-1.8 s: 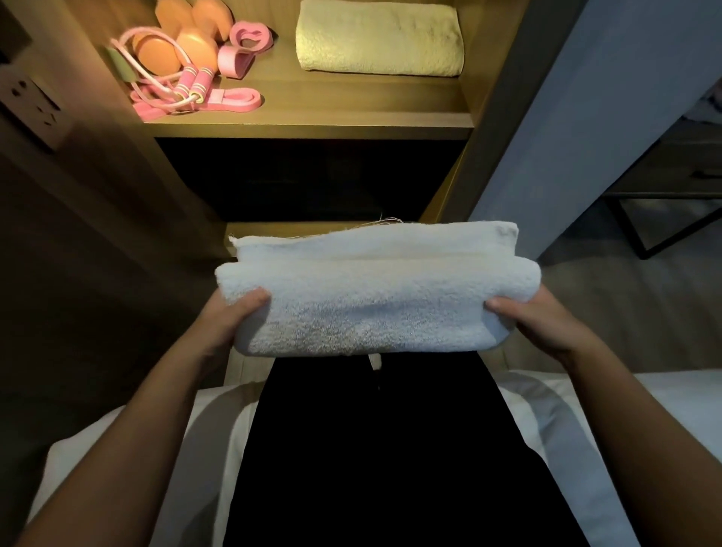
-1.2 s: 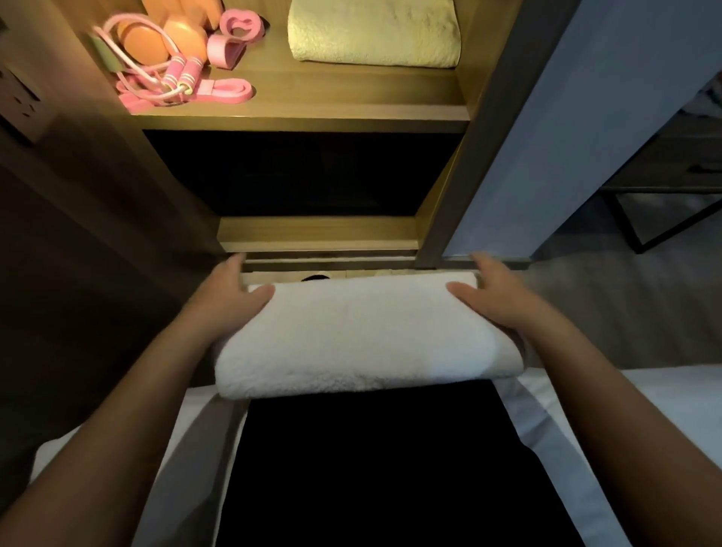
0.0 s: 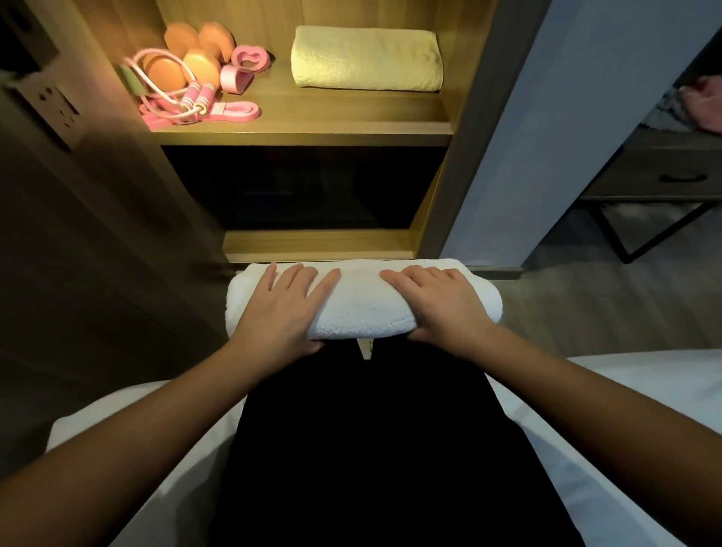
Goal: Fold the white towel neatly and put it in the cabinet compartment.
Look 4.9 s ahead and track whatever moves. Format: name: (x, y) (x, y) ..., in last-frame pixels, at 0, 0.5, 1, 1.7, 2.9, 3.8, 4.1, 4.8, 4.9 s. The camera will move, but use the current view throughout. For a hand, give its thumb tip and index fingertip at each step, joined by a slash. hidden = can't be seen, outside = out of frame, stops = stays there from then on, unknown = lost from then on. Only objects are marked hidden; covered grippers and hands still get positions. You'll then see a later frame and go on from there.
white towel: (363, 300) (365, 242) (374, 21) (372, 92) (371, 84) (373, 90) stops
left hand: (330, 341)/(334, 269) (330, 258)/(337, 208) (342, 47)/outside (331, 128)/(338, 80) (370, 113)/(363, 61) (367, 86)/(365, 72) (335, 83)/(321, 73) (372, 28)/(358, 33) (400, 28)/(390, 28)
right hand: (399, 331)/(384, 272) (403, 260)/(392, 214) (408, 50)/outside (422, 130)/(403, 86) (393, 118)/(387, 72) (387, 87)/(384, 70) (396, 88)/(412, 79) (425, 58)/(435, 55) (450, 63)/(460, 62)

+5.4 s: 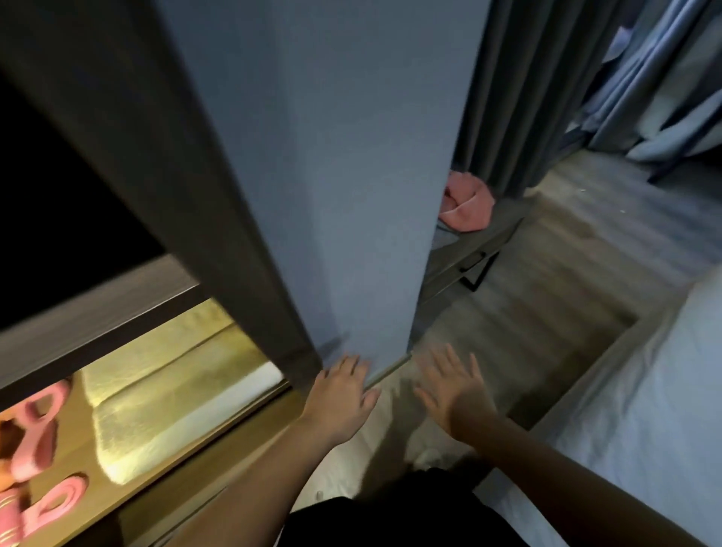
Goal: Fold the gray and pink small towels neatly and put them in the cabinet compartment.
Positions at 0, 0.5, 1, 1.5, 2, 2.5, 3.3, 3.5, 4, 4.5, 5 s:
gray textured small towel: (443, 237) (443, 237) (443, 237) (423, 225) (467, 241) (490, 256) (372, 409) (336, 444) (206, 503) outside outside
pink small towel: (466, 203) (466, 203) (466, 203) (463, 194) (502, 202) (540, 201) (411, 346) (363, 383) (220, 448) (147, 511) outside
left hand: (376, 384)/(369, 354) (483, 277)/(470, 259) (478, 228)/(462, 213) (432, 223)/(425, 209) (461, 230)/(456, 227) (481, 250)/(473, 242) (355, 410)/(341, 394) (311, 454)/(296, 433) (158, 516)/(151, 489) outside/(107, 527) outside
right hand: (415, 389)/(418, 355) (527, 282)/(524, 258) (515, 219)/(508, 194) (473, 217)/(457, 204) (514, 211)/(503, 209) (540, 195)/(530, 195) (409, 327)/(390, 330) (362, 361)/(344, 364) (236, 422)/(223, 425) (185, 472)/(174, 468) outside

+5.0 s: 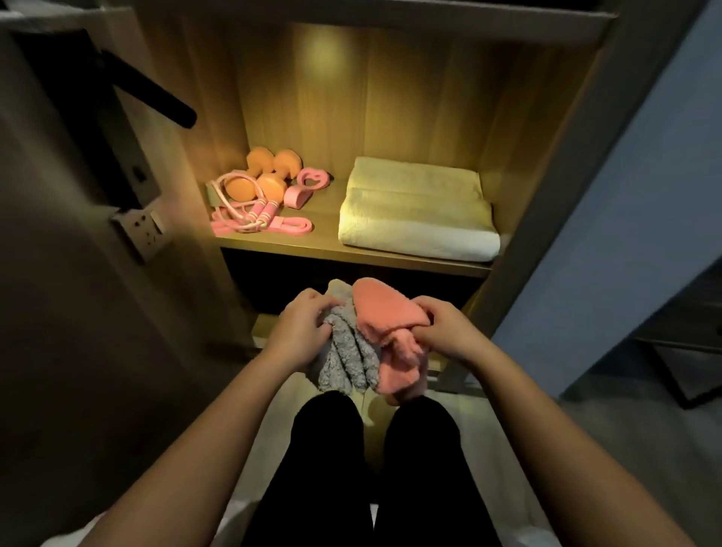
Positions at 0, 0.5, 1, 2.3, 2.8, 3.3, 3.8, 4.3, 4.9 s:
gray textured small towel: (346, 344) (304, 362) (338, 431) (354, 374) (417, 346) (416, 297) (413, 245) (410, 239) (408, 228)
pink small towel: (391, 336) (401, 361) (384, 488) (401, 439) stops
left hand: (326, 320)/(342, 300) (275, 328)/(296, 294) (302, 386)/(340, 376) (365, 311)/(341, 343) (416, 351)/(408, 315) (368, 248)/(371, 259) (382, 189)/(382, 194) (389, 190)/(378, 190) (353, 170)/(355, 169)
right hand: (410, 332)/(399, 314) (439, 426)/(419, 399) (407, 469)/(403, 414) (393, 384)/(388, 350) (416, 302)/(403, 301) (461, 245)/(450, 259) (470, 213)/(473, 228) (467, 205)/(466, 218) (476, 204)/(472, 206)

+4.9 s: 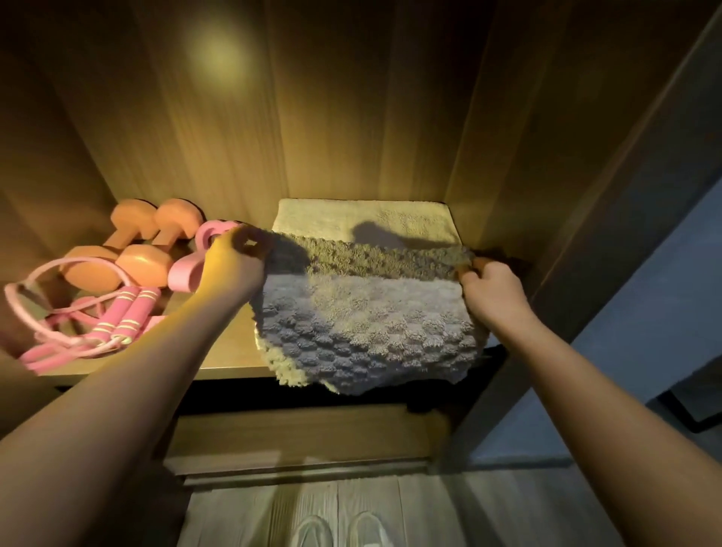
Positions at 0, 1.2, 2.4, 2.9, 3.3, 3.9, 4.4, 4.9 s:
gray textured small towel: (367, 314) (361, 326) (365, 336) (370, 363) (370, 328) (366, 302) (366, 304) (363, 298)
left hand: (266, 237)/(269, 235) (353, 297)/(344, 274) (290, 412)/(287, 429) (248, 439)/(272, 429) (262, 324)/(262, 345) (282, 262)/(276, 268) (290, 268)/(283, 258) (246, 258)/(258, 256)
right hand: (465, 269)/(457, 268) (372, 294)/(373, 269) (444, 404)/(442, 412) (502, 426)/(477, 406) (486, 317)/(486, 339) (444, 264)/(451, 277) (437, 271)/(440, 271) (469, 274)/(476, 272)

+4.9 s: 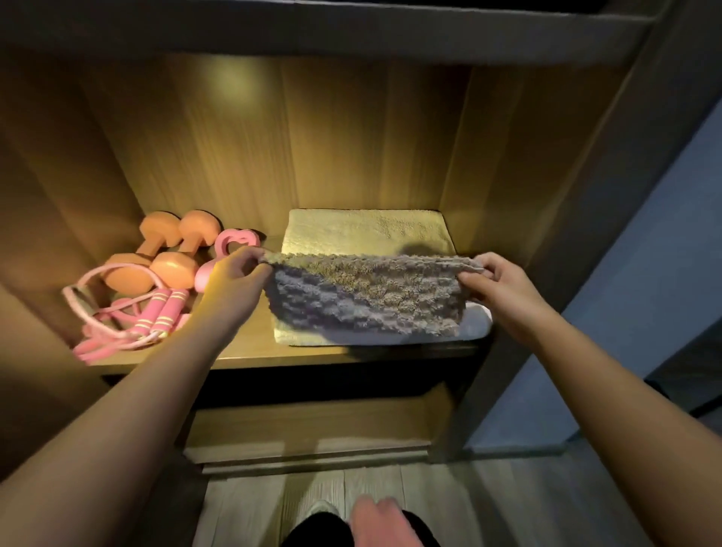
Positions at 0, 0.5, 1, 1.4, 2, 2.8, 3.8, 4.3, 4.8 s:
gray textured small towel: (367, 295) (375, 385) (377, 412) (375, 319) (381, 294) (375, 291) (379, 293) stops
left hand: (269, 264)/(280, 261) (176, 308)/(190, 312) (211, 351)/(226, 357) (273, 280)/(274, 278) (330, 262)/(327, 231) (339, 277)/(320, 252) (337, 279)/(321, 249) (386, 294)/(369, 265) (385, 295)/(381, 263)
right hand: (456, 274)/(461, 273) (543, 299)/(551, 340) (518, 335)/(509, 346) (457, 274)/(453, 287) (438, 261)/(440, 272) (436, 257)/(447, 252) (426, 285)/(440, 271) (468, 303)/(465, 309) (444, 293)/(443, 302)

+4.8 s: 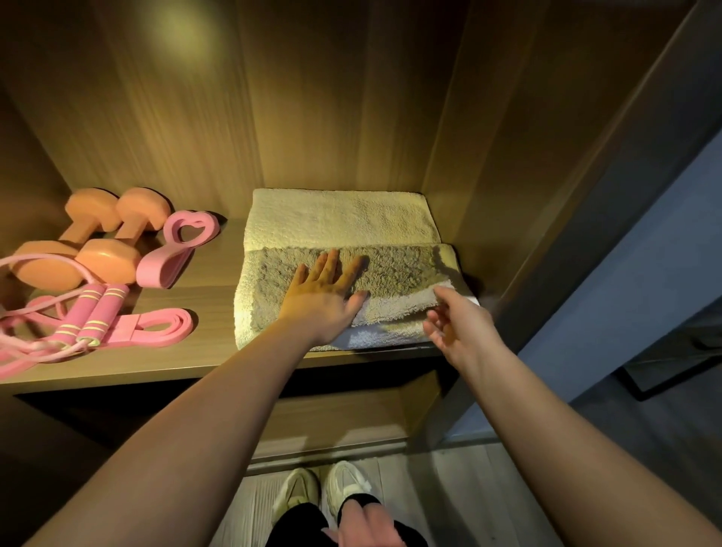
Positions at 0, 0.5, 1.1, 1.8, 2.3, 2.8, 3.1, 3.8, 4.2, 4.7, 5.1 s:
gray textured small towel: (361, 285) (336, 269) (299, 282) (308, 265) (271, 454) outside outside outside outside (264, 513) (285, 490)
left hand: (365, 290)/(360, 253) (332, 230)/(341, 242) (247, 263)/(248, 274) (272, 261)/(277, 243) (184, 420)/(216, 387) outside outside outside/(180, 526) (262, 514)/(278, 473) (204, 407)/(225, 405) (204, 415)/(217, 388)
right hand: (431, 287)/(431, 298) (340, 273)/(338, 265) (318, 321)/(310, 284) (332, 331)/(318, 286) (362, 482)/(363, 449) outside outside outside outside outside/(350, 483) (342, 529)/(347, 479)

